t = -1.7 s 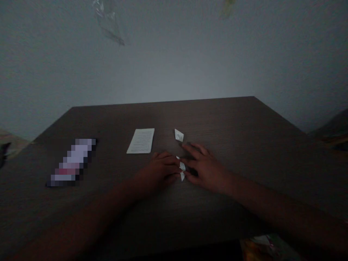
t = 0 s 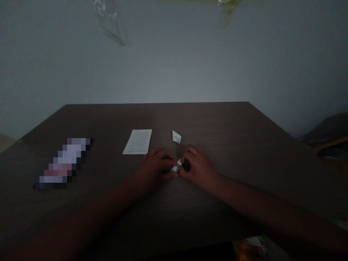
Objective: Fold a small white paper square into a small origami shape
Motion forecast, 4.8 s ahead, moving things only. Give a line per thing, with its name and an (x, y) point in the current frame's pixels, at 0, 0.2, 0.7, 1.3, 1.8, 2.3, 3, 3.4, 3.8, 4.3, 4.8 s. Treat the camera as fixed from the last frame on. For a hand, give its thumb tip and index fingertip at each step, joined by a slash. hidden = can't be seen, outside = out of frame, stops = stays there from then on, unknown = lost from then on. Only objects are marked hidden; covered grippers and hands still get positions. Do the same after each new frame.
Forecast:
small folded white paper piece: (177, 167) (177, 168) (178, 168) (177, 169) (176, 170) (178, 166) (181, 164) (178, 165) (174, 166) (171, 166) (172, 158)
folded white paper diamond: (176, 137) (176, 137) (176, 137) (176, 137) (176, 137) (176, 137) (176, 137) (176, 137) (177, 137) (182, 140) (181, 146)
left hand: (173, 172)/(177, 166) (172, 172)/(176, 166) (171, 173)/(177, 166) (168, 173)/(179, 168) (164, 173)/(172, 172) (167, 177)/(177, 175) (168, 180)/(182, 171) (171, 172)/(177, 173) (167, 166)/(175, 164) (168, 169)/(171, 167) (167, 163)/(168, 162)
right hand: (179, 167)/(180, 164) (182, 162)/(182, 161) (182, 164)/(183, 162) (182, 167)/(176, 168) (183, 175)/(177, 171) (182, 173)/(176, 171) (187, 157)/(186, 158) (185, 154)/(180, 149) (182, 159)/(174, 147) (183, 160)/(174, 151) (183, 163)/(187, 171)

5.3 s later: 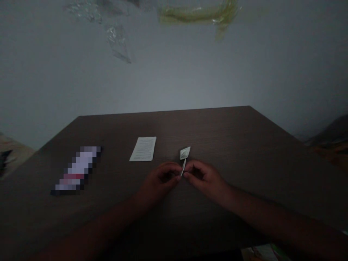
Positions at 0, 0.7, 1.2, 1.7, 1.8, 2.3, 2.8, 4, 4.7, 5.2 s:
small folded white paper piece: (183, 168) (183, 168) (185, 168) (185, 169) (186, 170) (185, 169) (186, 171) hidden (168, 152) (168, 151)
right hand: (181, 174)/(182, 175) (181, 174)/(184, 174) (182, 172)/(184, 169) (181, 172)/(183, 171) (181, 172)/(184, 170) (181, 174)/(186, 171) (181, 171)/(186, 169) (186, 165)/(188, 166) (189, 167)/(178, 163) (186, 169)/(177, 167)

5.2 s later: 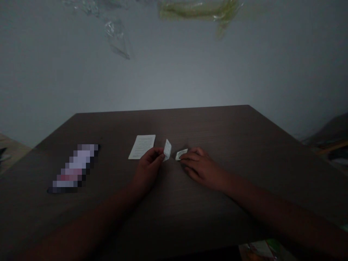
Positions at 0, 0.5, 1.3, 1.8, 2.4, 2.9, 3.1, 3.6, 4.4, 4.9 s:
small folded white paper piece: (167, 150) (172, 154) (181, 161) (180, 169) (180, 173) stops
folded white paper diamond: (181, 154) (177, 165) (178, 167) (179, 167) stops
right hand: (185, 168)/(176, 166) (186, 164)/(176, 161) (184, 167)/(183, 162) (185, 169)/(181, 168) (184, 172)/(180, 173) (184, 173)/(182, 174) stops

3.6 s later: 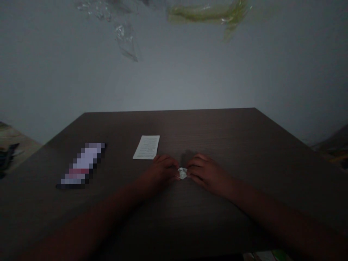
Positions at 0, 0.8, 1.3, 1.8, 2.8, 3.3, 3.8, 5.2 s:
small folded white paper piece: (183, 175) (182, 174) (182, 174) (183, 174) (183, 174) (183, 173) (183, 169) (184, 147)
folded white paper diamond: (183, 172) (182, 171) (182, 171) (182, 172) (183, 171) (183, 171) (183, 168) (184, 147)
left hand: (176, 177)/(178, 181) (173, 173)/(175, 176) (172, 173)/(178, 174) (171, 171)/(177, 170) (173, 174)/(177, 176) (174, 174)/(178, 178) (169, 167)/(177, 168) (151, 155)/(159, 152)

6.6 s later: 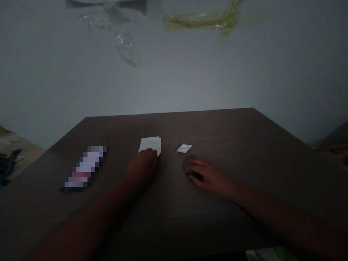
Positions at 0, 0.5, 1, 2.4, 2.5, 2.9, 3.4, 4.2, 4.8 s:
printed white paper sheet: (150, 147) (156, 150) (173, 167) (184, 181) (185, 181) (190, 186) (191, 182) (186, 174) (186, 174)
left hand: (155, 158)/(155, 162) (161, 159)/(162, 161) (179, 179)/(180, 180) (177, 183)/(184, 180) (179, 188)/(186, 184) (178, 186)/(186, 184) (178, 189)/(190, 187) (171, 177)/(177, 178) (171, 180)/(181, 177)
right hand: (188, 177)/(184, 178) (188, 176)/(182, 174) (189, 181)/(175, 177) (195, 174)/(194, 178) (195, 173)/(194, 177) (192, 172)/(190, 174) (189, 169)/(189, 169) (187, 183)/(180, 174) (189, 179)/(178, 172)

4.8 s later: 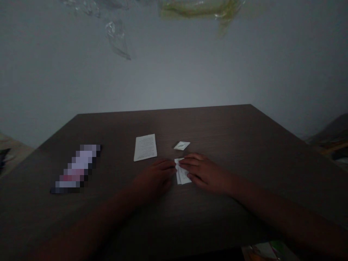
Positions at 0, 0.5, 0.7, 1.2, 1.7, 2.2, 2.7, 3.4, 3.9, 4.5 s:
left hand: (168, 177)/(178, 174) (167, 180)/(180, 174) (167, 179)/(180, 173) (169, 181)/(181, 173) (173, 181)/(182, 173) stops
right hand: (186, 175)/(175, 169) (185, 176)/(178, 172) (184, 177)/(178, 172) (185, 180)/(176, 172) (185, 182)/(175, 172) (185, 179)/(176, 172) (186, 171)/(174, 164) (183, 173)/(175, 161) (183, 168)/(177, 163) (184, 169)/(176, 163)

